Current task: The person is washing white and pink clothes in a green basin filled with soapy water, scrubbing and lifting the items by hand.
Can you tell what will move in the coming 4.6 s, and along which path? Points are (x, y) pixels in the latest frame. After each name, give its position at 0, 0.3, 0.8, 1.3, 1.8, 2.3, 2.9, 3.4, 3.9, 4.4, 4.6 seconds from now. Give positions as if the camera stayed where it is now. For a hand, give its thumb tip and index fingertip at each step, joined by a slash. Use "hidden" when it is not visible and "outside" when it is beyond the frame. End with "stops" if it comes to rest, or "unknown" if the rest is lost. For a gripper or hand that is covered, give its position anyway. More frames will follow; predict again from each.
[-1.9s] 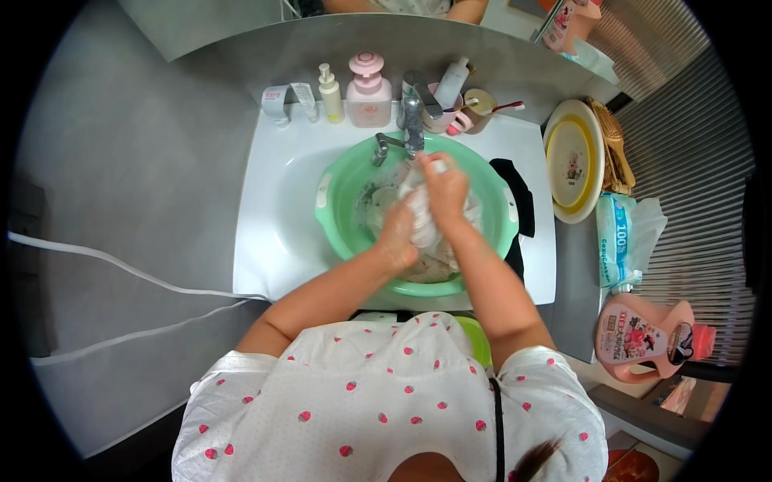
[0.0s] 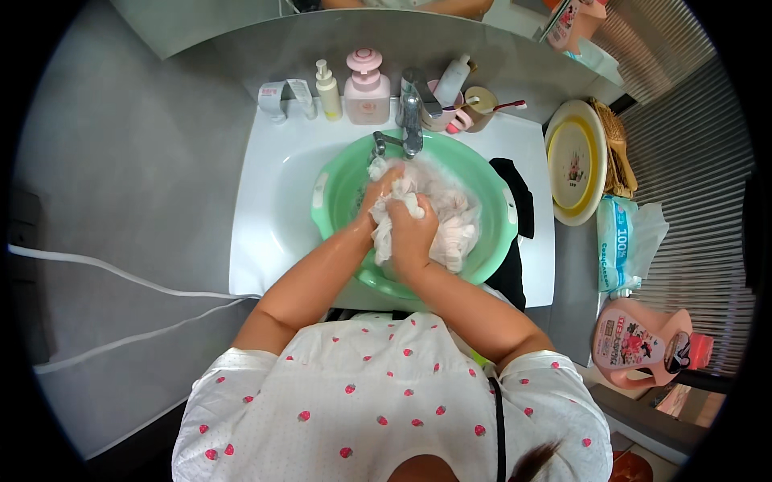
white garment with pink ruffles: (416, 207) (409, 199) (419, 198) (418, 207) (414, 201) (423, 204) (418, 204) (426, 191) (412, 189) (409, 190) (400, 202)
left hand: (404, 178)/(413, 179) (408, 184)/(410, 171) (396, 178)/(410, 197) (401, 176)/(420, 178) (399, 178)/(414, 181) (406, 184)/(420, 183) (407, 185)/(418, 186) (399, 165)/(400, 172) (395, 171)/(403, 168) (361, 163)/(372, 157) (364, 166)/(378, 159)
right hand: (394, 199)/(397, 196) (451, 155)/(423, 168) (407, 193)/(414, 181) (401, 194)/(404, 193) (420, 169)/(423, 172) (433, 159)/(440, 160) (420, 180)/(424, 188) (450, 156)/(446, 163) (431, 202)/(437, 180) (435, 218)/(443, 204) (428, 247)/(429, 221)

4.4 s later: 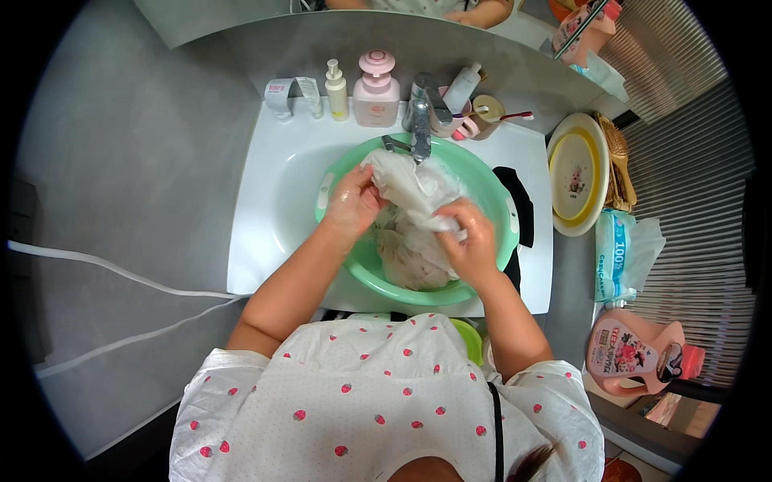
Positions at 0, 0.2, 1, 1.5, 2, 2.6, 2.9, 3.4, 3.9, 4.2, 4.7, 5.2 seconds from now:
white garment with pink ruffles: (416, 193) (407, 205) (446, 204) (439, 200) (410, 194) (465, 204) (432, 199) (414, 177) (411, 168) (434, 184) (426, 161) (445, 145)
left hand: (368, 164)/(380, 158) (372, 167)/(386, 161) (404, 190)/(392, 144) (387, 177)/(399, 179) (379, 143)/(409, 156) (440, 201)/(435, 190) (403, 150)/(410, 150) (372, 104)/(397, 115) (398, 96)/(431, 109) (445, 137)/(462, 143) (380, 92)/(380, 79) (390, 71)/(389, 57)
right hand: (442, 223)/(451, 208) (433, 250)/(434, 224) (498, 168)/(487, 159) (510, 166)/(511, 148) (444, 212)/(443, 201) (509, 169)/(488, 164) (473, 200)/(480, 176) (510, 182)/(517, 180) (426, 209)/(434, 205) (410, 189)/(407, 185) (491, 159)/(507, 169) (537, 145)/(535, 136)

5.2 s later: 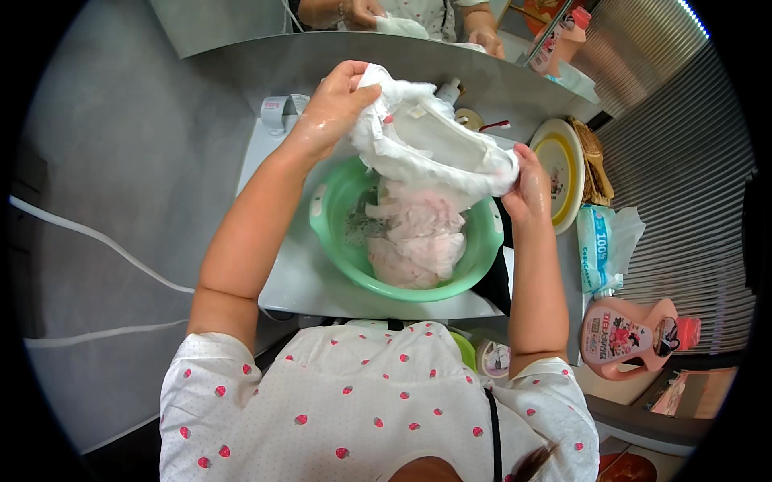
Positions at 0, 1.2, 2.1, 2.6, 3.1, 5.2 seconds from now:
white garment with pink ruffles: (428, 151) (430, 136) (405, 191) (420, 211) (420, 212) (413, 202)
left hand: (379, 85)/(378, 73) (373, 59)/(377, 54) (354, 108)/(380, 119) (416, 177)/(424, 184) (409, 174)/(415, 181) (401, 201)/(409, 199)
right hand: (512, 147)/(510, 140) (570, 86)/(557, 66) (437, 205)/(440, 179) (430, 169)/(439, 175) (404, 182)/(415, 192) (398, 202)/(403, 199)

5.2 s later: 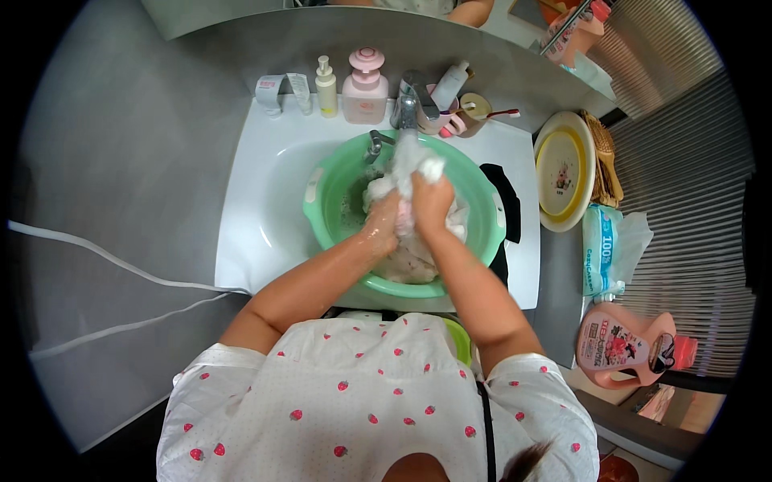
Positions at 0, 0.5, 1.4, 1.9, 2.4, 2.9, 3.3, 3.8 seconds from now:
white garment with pink ruffles: (410, 190) (402, 198) (404, 208) (401, 204) (402, 199) (407, 202) (403, 204) (394, 193)
left hand: (398, 189)/(406, 186) (398, 189)/(396, 199) (396, 178)/(406, 181) (385, 175)/(398, 183) (376, 167)/(393, 178) (387, 169)/(402, 177) (387, 170)/(397, 178) (376, 153)/(394, 161)
right hand: (395, 190)/(400, 187) (424, 188)/(433, 177) (401, 189)/(404, 191) (400, 182)/(401, 192) (383, 187)/(386, 199) (404, 158)/(405, 175) (399, 162)/(403, 177) (411, 151)/(413, 158)

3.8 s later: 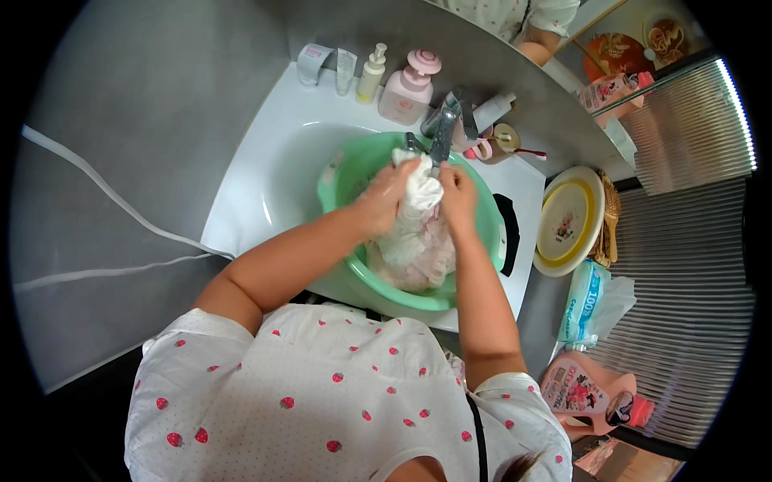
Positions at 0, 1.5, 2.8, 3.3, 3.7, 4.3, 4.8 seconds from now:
white garment with pink ruffles: (417, 199) (448, 206) (416, 226) (431, 203) (428, 208) (416, 203) (427, 187)
left hand: (415, 155)/(427, 168) (461, 177)/(462, 186) (370, 254)/(374, 230) (372, 187)/(385, 173) (368, 221)/(369, 201) (366, 218)/(370, 205) (404, 157)/(413, 165)
right hand: (445, 164)/(443, 171) (481, 151)/(483, 155) (450, 283)/(438, 261) (475, 235)/(474, 220) (391, 220)/(389, 198) (399, 223)/(397, 217) (440, 198)/(451, 198)

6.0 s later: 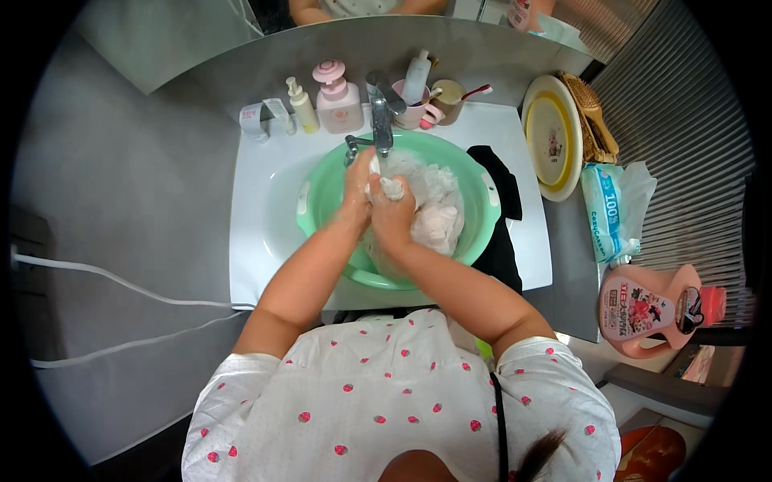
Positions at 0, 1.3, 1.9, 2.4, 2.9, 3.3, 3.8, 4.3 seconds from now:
white garment with pink ruffles: (408, 193) (412, 195) (406, 184) (354, 189) (362, 162) (353, 141) (388, 155) (390, 156)
left hand: (378, 159)/(389, 163) (371, 167)/(382, 171) (374, 169)/(377, 167) (347, 160)/(365, 155) (317, 120)/(359, 111) (266, 90)/(311, 72) (300, 120)/(337, 115) (331, 141)/(338, 132)
right hand: (384, 169)/(394, 170) (378, 168)/(384, 164) (436, 146)/(439, 152) (369, 250)/(364, 209) (424, 186)/(414, 159) (452, 151)/(455, 140) (484, 136)/(471, 119) (483, 127)/(476, 116)

